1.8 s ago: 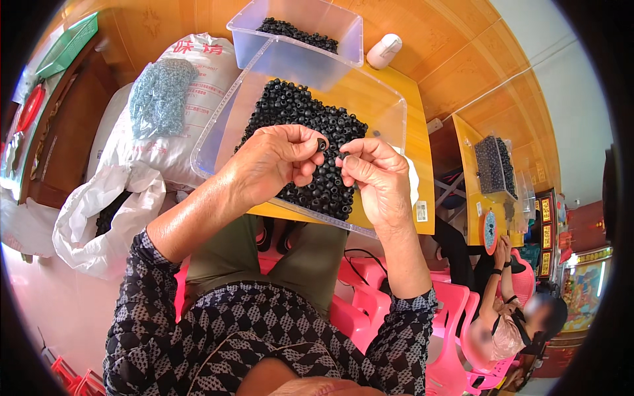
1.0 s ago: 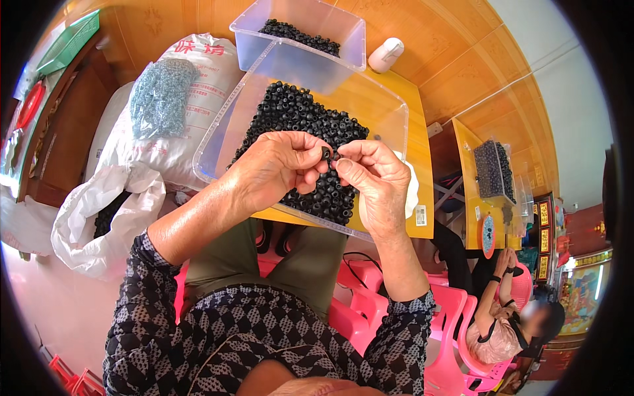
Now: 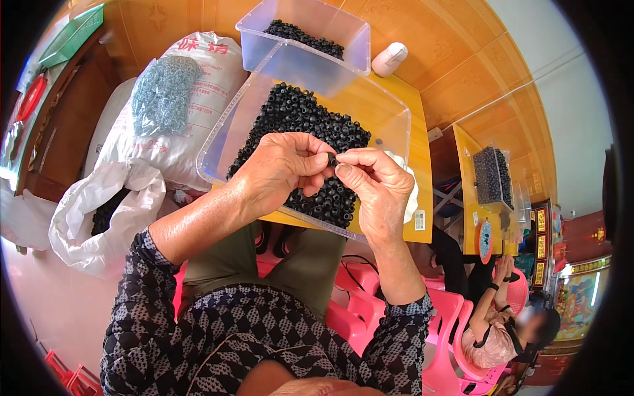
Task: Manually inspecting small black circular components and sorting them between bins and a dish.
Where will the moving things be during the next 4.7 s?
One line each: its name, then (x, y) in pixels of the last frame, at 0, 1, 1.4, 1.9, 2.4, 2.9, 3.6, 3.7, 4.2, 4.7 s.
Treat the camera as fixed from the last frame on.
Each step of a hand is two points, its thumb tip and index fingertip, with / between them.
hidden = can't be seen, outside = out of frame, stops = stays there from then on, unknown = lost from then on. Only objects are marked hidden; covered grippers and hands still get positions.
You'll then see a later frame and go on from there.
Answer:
small black plastic cap: (332, 159) (329, 173) (329, 153) hidden hidden hidden hidden hidden hidden hidden
tiny metal ring: hidden hidden hidden hidden hidden hidden hidden hidden (388, 186) (350, 176)
left hand: (327, 152)/(330, 159) (329, 171)/(329, 175) (325, 143)/(324, 150) (313, 29)/(315, 25) (277, 152)/(283, 146) (312, 150)/(311, 151) (343, 156)/(340, 164) (340, 155)/(338, 165) (338, 153)/(342, 165) (339, 153)/(346, 166)
right hand: (339, 169)/(346, 158) (327, 180)/(328, 165) (339, 175)/(337, 154) (397, 182)/(391, 173) (399, 187)/(393, 179) (406, 196)/(405, 191) (391, 191)/(390, 189) (396, 193)/(395, 190) (391, 190)/(395, 182) (351, 182)/(361, 175)

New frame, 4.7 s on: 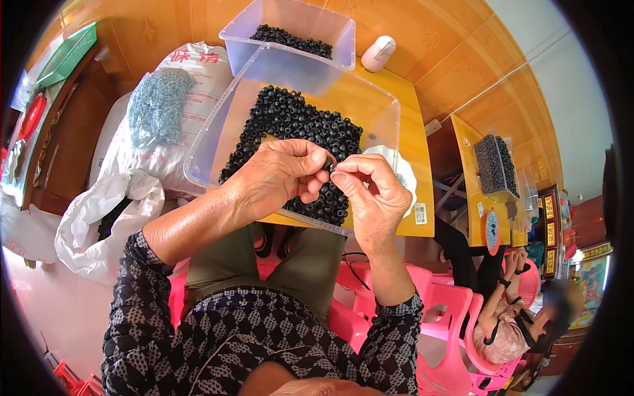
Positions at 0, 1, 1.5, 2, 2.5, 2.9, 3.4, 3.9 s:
small black plastic cap: (329, 163) (328, 150) (302, 129) (272, 107) (272, 112) (274, 115) (296, 137) (307, 145)
tiny metal ring: (333, 170) hidden hidden hidden hidden (299, 148) (323, 162) (325, 159)
left hand: (321, 148)/(330, 161) (322, 145)/(320, 154) (299, 123)/(302, 129) (262, 104)/(270, 115) (264, 107)/(274, 117) (265, 110)/(268, 122) (289, 131)/(293, 140) (301, 140)/(305, 148)
right hand: (335, 177)/(344, 168) (326, 158)/(337, 148) (297, 137)/(305, 122) (306, 138)/(302, 137) (287, 148)/(288, 151) (300, 148)/(298, 143) (328, 165)/(329, 152) (330, 164)/(335, 150)

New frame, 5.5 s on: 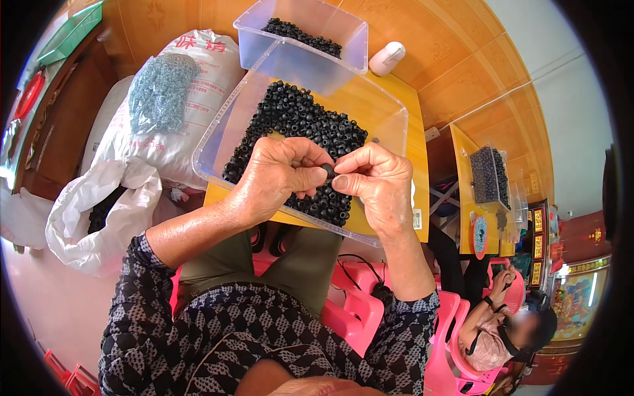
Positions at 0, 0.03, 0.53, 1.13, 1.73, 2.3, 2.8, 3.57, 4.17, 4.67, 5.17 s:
left hand: (326, 174)/(326, 169) (325, 175)/(326, 169) (324, 178)/(323, 174) (321, 174)/(322, 172) (328, 21)/(333, 23) (280, 137)/(277, 135) (288, 141)/(286, 142) (336, 166)/(341, 171) (337, 169)/(338, 170) stops
right hand: (332, 183)/(341, 169) (332, 184)/(341, 167) (329, 191)/(333, 161) (323, 179)/(330, 160) (331, 384)/(303, 331) (306, 393)/(317, 354) (320, 378)/(342, 340) (349, 193)/(352, 182) (392, 200)/(393, 194) (378, 196)/(379, 198) (389, 191)/(388, 184)

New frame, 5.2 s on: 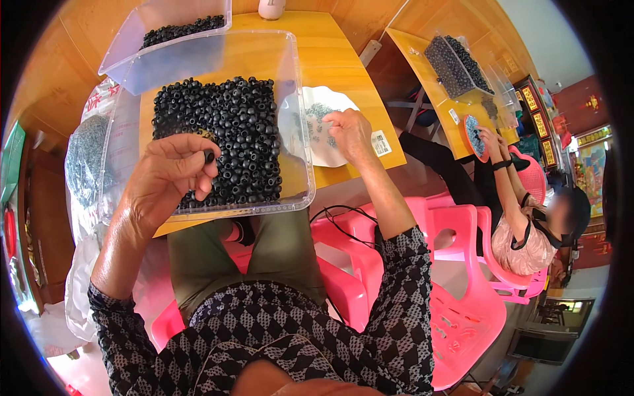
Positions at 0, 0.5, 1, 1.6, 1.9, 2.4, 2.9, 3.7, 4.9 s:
right hand: (334, 127)/(330, 120) (337, 120)/(331, 118) (328, 134)/(325, 133) (338, 135)/(332, 130) (332, 135)/(327, 130) (330, 137)/(331, 137) (327, 127)/(325, 117) (218, 166)/(222, 146) (212, 137)/(213, 141)

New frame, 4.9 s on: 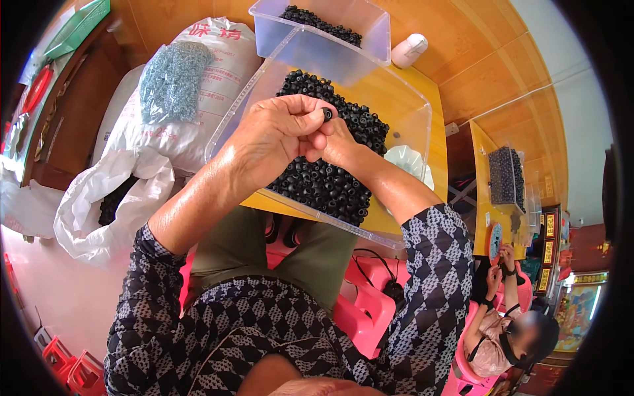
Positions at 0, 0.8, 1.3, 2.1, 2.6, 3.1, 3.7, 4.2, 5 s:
small black plastic cap: hidden (322, 121) (340, 147) (344, 155) (342, 154) (341, 159) (340, 169) (337, 169) (341, 158)
tiny metal ring: hidden (341, 151) (361, 161) (351, 163) (348, 162) hidden hidden hidden hidden
right hand: (305, 138)/(305, 142) (345, 158)/(344, 149) (364, 166)/(372, 152) (353, 169)/(361, 158) (350, 168)/(358, 158) (349, 176)/(360, 165) (345, 187)/(344, 152) (339, 180)/(341, 156) (350, 173)/(354, 165)

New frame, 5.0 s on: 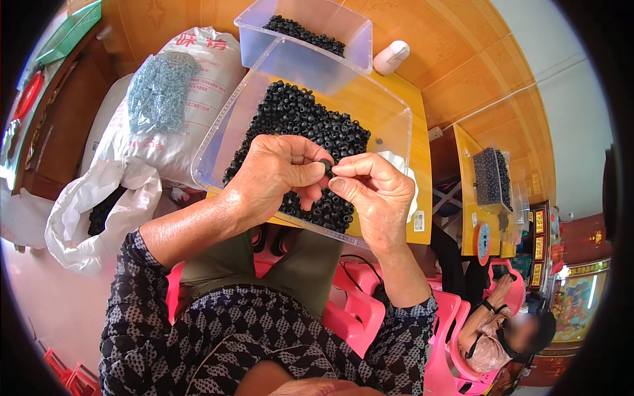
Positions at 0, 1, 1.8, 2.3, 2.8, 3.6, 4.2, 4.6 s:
left hand: (323, 164)/(328, 165) (323, 178)/(327, 174) (324, 170)/(323, 181) (312, 14)/(306, 15) (283, 153)/(288, 152) (289, 152)/(293, 145) (331, 175)/(330, 177) (332, 174)/(331, 176)
right hand: (335, 181)/(339, 173) (329, 190)/(334, 169) (324, 180)/(323, 161) (342, 166)/(338, 159) (345, 151)/(341, 150) (391, 194)/(389, 191) (382, 198)/(381, 195) (386, 192)/(386, 186)

